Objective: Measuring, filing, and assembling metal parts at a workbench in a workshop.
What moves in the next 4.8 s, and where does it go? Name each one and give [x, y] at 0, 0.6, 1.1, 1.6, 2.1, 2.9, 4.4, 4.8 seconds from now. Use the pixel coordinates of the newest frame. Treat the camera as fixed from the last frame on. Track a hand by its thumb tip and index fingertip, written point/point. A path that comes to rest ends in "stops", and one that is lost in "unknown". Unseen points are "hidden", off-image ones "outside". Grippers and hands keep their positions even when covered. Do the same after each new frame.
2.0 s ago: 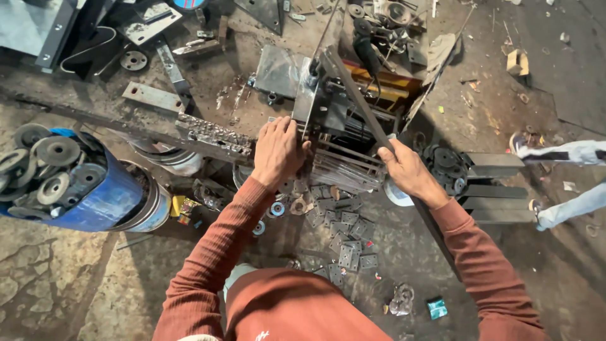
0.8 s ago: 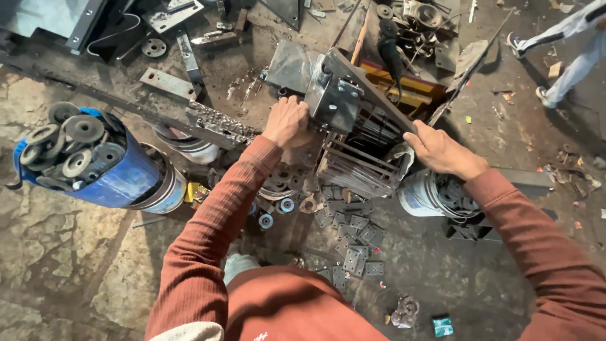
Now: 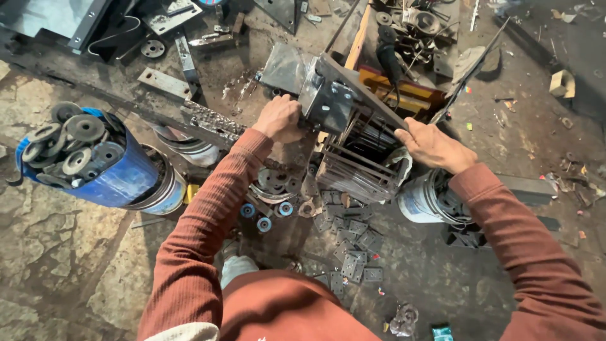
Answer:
long steel lever bar: [421, 142] [422, 149] [414, 155] [409, 160] [416, 159] [405, 158] [388, 158] [396, 155]
left hand: [300, 132]/[293, 118] [298, 126]/[292, 117] [293, 113]/[294, 113] [290, 128]/[292, 86] [291, 136]/[296, 88] [291, 109]/[294, 95] [276, 127]/[283, 77] [275, 131]/[285, 85]
right hand: [398, 132]/[407, 130] [456, 185]/[462, 198] [465, 209]/[467, 232] [453, 219]/[457, 237] [465, 213]/[471, 229] [444, 228]/[448, 227] [419, 213]/[432, 223] [433, 208]/[444, 216]

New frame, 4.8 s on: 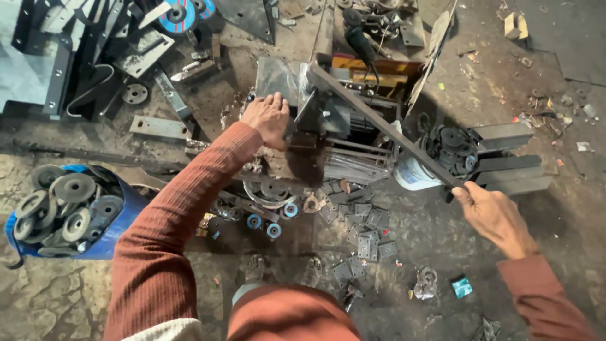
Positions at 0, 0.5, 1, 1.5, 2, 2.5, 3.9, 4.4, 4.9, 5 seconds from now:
long steel lever bar: [407, 145] [403, 153] [401, 157] [397, 151] [395, 158] [392, 161] [401, 169] [394, 179] [406, 161] [391, 174]
left hand: [283, 147]/[281, 99] [284, 147]/[279, 106] [278, 142]/[277, 108] [274, 146]/[274, 97] [275, 147]/[272, 104] [266, 139]/[269, 106] [271, 137]/[258, 93] [270, 131]/[257, 104] stops
right hand: [456, 190]/[466, 194] [449, 198]/[455, 205] [439, 205]/[452, 209] [445, 201]/[456, 208] [439, 213]/[450, 211] [427, 218]/[441, 219] [447, 232]/[448, 244] [432, 244]/[430, 256] [451, 221]/[455, 227] [443, 235]/[447, 249]

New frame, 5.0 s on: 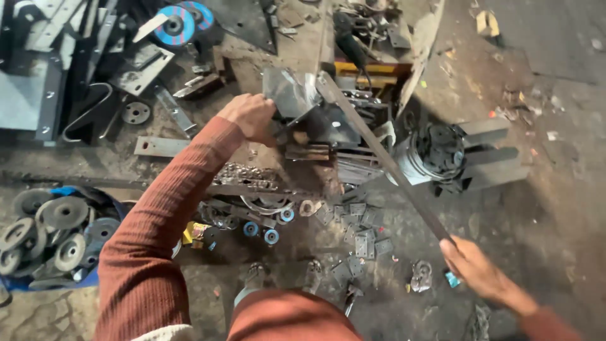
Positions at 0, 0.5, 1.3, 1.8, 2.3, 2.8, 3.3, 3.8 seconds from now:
left hand: [274, 147]/[260, 118] [277, 146]/[261, 118] [273, 142]/[267, 116] [272, 144]/[260, 108] [271, 145]/[262, 124] [273, 145]/[275, 81] [276, 151]/[265, 108] [268, 146]/[274, 95]
right hand: [455, 236]/[459, 249] [455, 248]/[455, 267] [446, 251]/[451, 268] [438, 256]/[442, 265] [444, 248]/[457, 252] [434, 241]/[452, 253] [435, 248]/[456, 253] [441, 245]/[460, 262]

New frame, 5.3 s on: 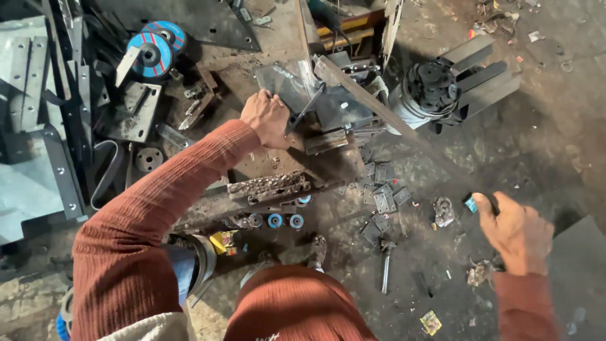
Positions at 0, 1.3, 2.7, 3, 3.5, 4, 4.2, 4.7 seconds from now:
long steel lever bar: [413, 138] [405, 148] [403, 151] [399, 149] [414, 150] [420, 147] [404, 154] [398, 154]
left hand: [286, 146]/[270, 115] [281, 139]/[276, 117] [284, 140]/[274, 117] [278, 139]/[276, 120] [281, 142]/[276, 119] [285, 138]/[278, 119] [287, 136]/[282, 117] [296, 136]/[281, 108]
right hand: [477, 196]/[496, 200] [457, 214]/[474, 222] [454, 219]/[473, 224] [453, 218]/[474, 225] [473, 209]/[491, 220] [477, 209]/[493, 214] [460, 232]/[476, 243] [440, 235]/[460, 247]

